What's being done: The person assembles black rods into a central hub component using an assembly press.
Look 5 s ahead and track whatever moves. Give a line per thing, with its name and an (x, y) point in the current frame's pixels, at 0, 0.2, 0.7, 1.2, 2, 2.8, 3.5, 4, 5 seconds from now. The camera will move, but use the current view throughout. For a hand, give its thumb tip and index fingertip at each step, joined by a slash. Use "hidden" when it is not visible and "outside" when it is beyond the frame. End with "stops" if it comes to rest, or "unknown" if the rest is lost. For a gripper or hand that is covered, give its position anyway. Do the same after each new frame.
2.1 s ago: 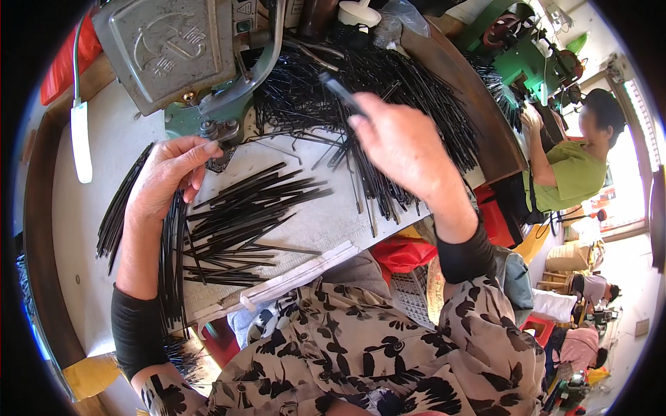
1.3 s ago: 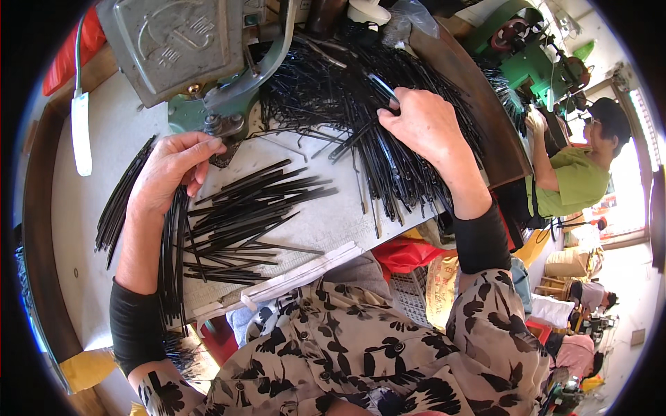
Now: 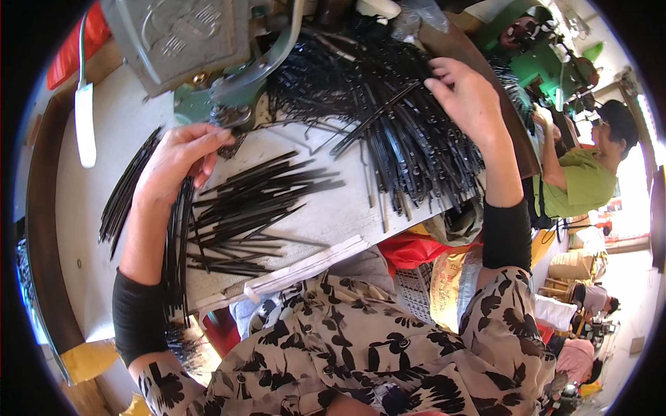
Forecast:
short black rod: hidden hidden hidden hidden hidden (206, 162) (209, 175) (214, 144) (205, 137)
thin wire hook: hidden hidden hidden hidden hidden hidden (401, 100) (299, 148) (237, 116)
left hand: (223, 131)/(228, 146) (225, 132)/(231, 145) (231, 135)/(236, 144) (252, 169)/(245, 160) (240, 161)/(240, 155) (226, 152)/(229, 155) (222, 149)/(226, 157) (210, 142)/(221, 154) (200, 132)/(211, 146)
right hand: (435, 81)/(436, 62) (379, 131)/(360, 121) (397, 114)/(385, 112) (351, 102)/(353, 100) (320, 90)/(320, 88) (290, 143)/(289, 132) (399, 107)/(396, 99) (325, 153)/(314, 150) (243, 121)/(239, 128)

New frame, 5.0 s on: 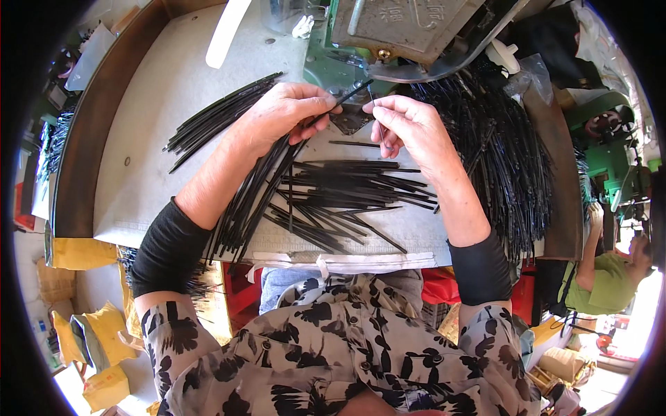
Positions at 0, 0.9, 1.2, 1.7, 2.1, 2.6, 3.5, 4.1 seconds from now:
short black rod: (335, 105) (331, 96) (332, 95) (336, 95) (368, 122) (375, 126) (386, 164) (384, 164)
thin wire hook: (373, 102) (366, 97) (367, 97) (385, 86) (395, 93) (398, 93) (364, 117) (366, 111)
left hand: (335, 98)/(335, 115) (331, 89)/(329, 105) (328, 91)/(329, 105) (336, 89)/(339, 105) (339, 120)/(335, 124) (269, 107)/(267, 102) (316, 117)/(312, 103) (322, 114)/(321, 103)
right hand: (379, 109)/(367, 112) (373, 104)/(360, 108) (374, 102)/(362, 107) (405, 95)/(391, 91) (417, 89)/(402, 87) (415, 88)/(401, 87) (365, 119)/(350, 117) (364, 120)/(350, 116)

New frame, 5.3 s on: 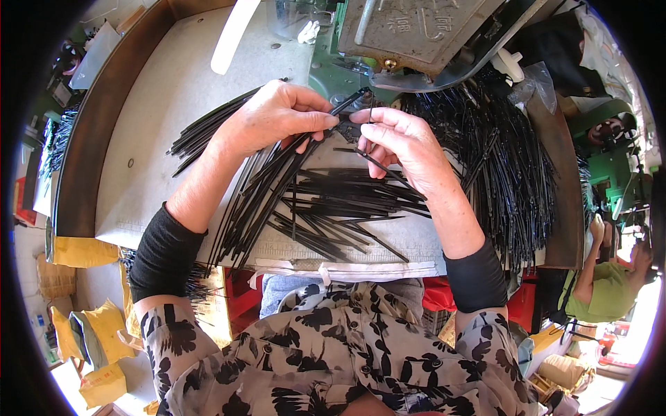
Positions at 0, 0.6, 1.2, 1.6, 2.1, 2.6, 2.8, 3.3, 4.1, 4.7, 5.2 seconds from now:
short black rod: (389, 173) (380, 174) (372, 133) (371, 125) hidden hidden hidden hidden hidden hidden hidden
thin wire hook: (369, 119) (347, 135) hidden hidden hidden hidden hidden hidden hidden hidden hidden
black hinged rib: (310, 129) (313, 133) (329, 129) (333, 130) (338, 121) (351, 89) (352, 89) (354, 89) (368, 125) (386, 137) (384, 162)
left hand: (335, 122)/(333, 125) (339, 119)/(333, 133) (344, 135)/(331, 148) (348, 129)/(341, 144) (355, 128)/(344, 137) (343, 87)/(344, 102) (341, 88)/(339, 103) (340, 88)/(335, 103) (352, 119)/(344, 131) (267, 146)/(258, 139) (284, 125)/(276, 128)
right hand: (370, 126)/(356, 125) (354, 147)/(337, 146) (377, 123)/(366, 122) (391, 117)/(371, 112) (395, 114)/(379, 110) (422, 98)/(409, 94) (417, 96)/(406, 94) (422, 94)/(409, 93) (371, 130)/(374, 112) (377, 136)/(378, 125) (377, 159)/(371, 143)

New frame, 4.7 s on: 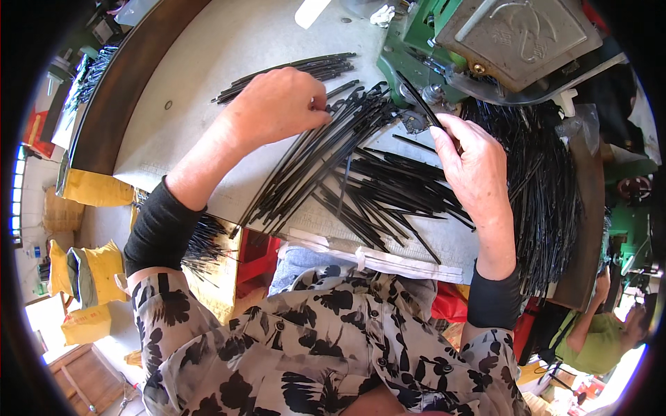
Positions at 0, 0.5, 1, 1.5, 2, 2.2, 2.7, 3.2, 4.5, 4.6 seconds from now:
black hinged rib: (447, 135) (439, 159) (432, 164) (427, 168) (427, 167) (427, 168) (427, 163) stops
long thin black rod: (302, 112) (295, 115) (301, 117) (332, 117) (339, 126) (344, 127) (357, 127) (365, 133) (379, 150) (380, 150)
left hand: (323, 115)/(314, 106) (345, 98)/(335, 99) (361, 99)/(351, 88) (400, 90)/(389, 92) (418, 85)/(421, 83) (422, 88)/(425, 83) (430, 85)/(432, 78) (433, 83)/(421, 99) (437, 88)/(424, 111) (438, 87)/(424, 110)
right hand: (439, 132)/(441, 122) (434, 154)/(430, 137) (430, 149)/(418, 134) (424, 153)/(415, 135) (426, 147)/(417, 130) (427, 144)/(416, 128) (432, 135)/(421, 120) (437, 128)/(425, 124) (438, 112)/(429, 114) (436, 112)/(427, 114)

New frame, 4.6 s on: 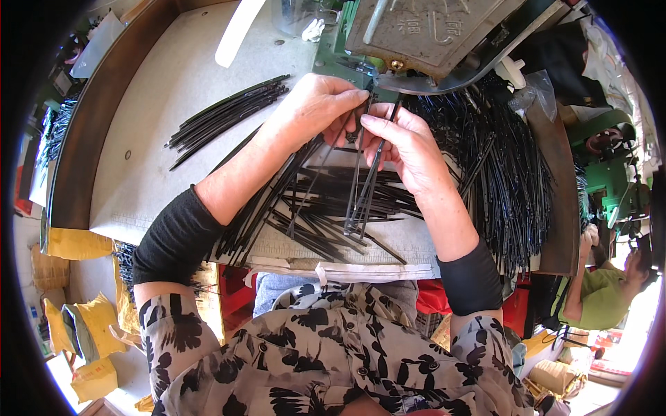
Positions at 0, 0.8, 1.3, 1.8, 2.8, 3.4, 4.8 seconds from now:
black hinged rib: (373, 166) (387, 171) (433, 174) (468, 184) hidden hidden hidden
long thin black rod: (323, 166) (378, 175) (432, 176) (466, 186) hidden hidden hidden
short black rod: (364, 153) (364, 153) (364, 153) (371, 151) (358, 137) (342, 116) (351, 103)
thin wire hook: hidden hidden hidden hidden (425, 102) (380, 130) (393, 107)
left hand: (369, 92)/(360, 118) (376, 98)/(367, 112) (377, 125)/(360, 139) (366, 155)/(363, 144) (362, 137)/(359, 132) (350, 112)/(347, 122) (355, 98)/(356, 111)
right hand: (370, 117)/(364, 121) (378, 116)/(366, 128) (429, 177)/(415, 164) (482, 163)/(486, 147) (416, 111)/(414, 103) (386, 141)/(376, 126) (407, 114)/(395, 103)

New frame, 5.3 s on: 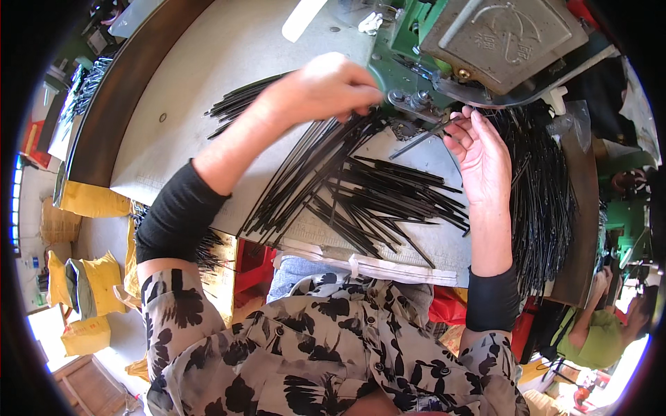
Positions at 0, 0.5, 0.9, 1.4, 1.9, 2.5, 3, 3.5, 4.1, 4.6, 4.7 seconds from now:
short black rod: (421, 138) (442, 148) (445, 165) (434, 185) (438, 178) (438, 179) (442, 180) (429, 179) (429, 119) hidden hidden
thin wire hook: (460, 114) (464, 113) (447, 128) (420, 129) (426, 123) (425, 122) (427, 123) (404, 139) hidden hidden hidden
black hinged rib: hidden hidden (308, 130) (354, 123) (358, 119) (359, 118) (353, 120) (365, 125) (393, 117) (411, 89) (411, 88)
left hand: (379, 99)/(374, 101) (330, 91)/(328, 86) (338, 90)/(334, 83) (405, 107)/(401, 95) (417, 102)/(412, 88) (417, 102)/(411, 89) (417, 98)/(404, 113) (424, 107)/(409, 118) (412, 120)/(401, 128) (405, 82)/(395, 98) (404, 81)/(395, 98)
right hand: (479, 115)/(463, 110) (479, 115)/(463, 108) (460, 117)/(441, 116) (419, 133)/(406, 132) (424, 126)/(412, 127) (423, 127)/(412, 127) (428, 125)/(410, 127) (408, 153)/(396, 157) (463, 116)/(446, 117) (476, 110)/(461, 106) (477, 109)/(461, 106)

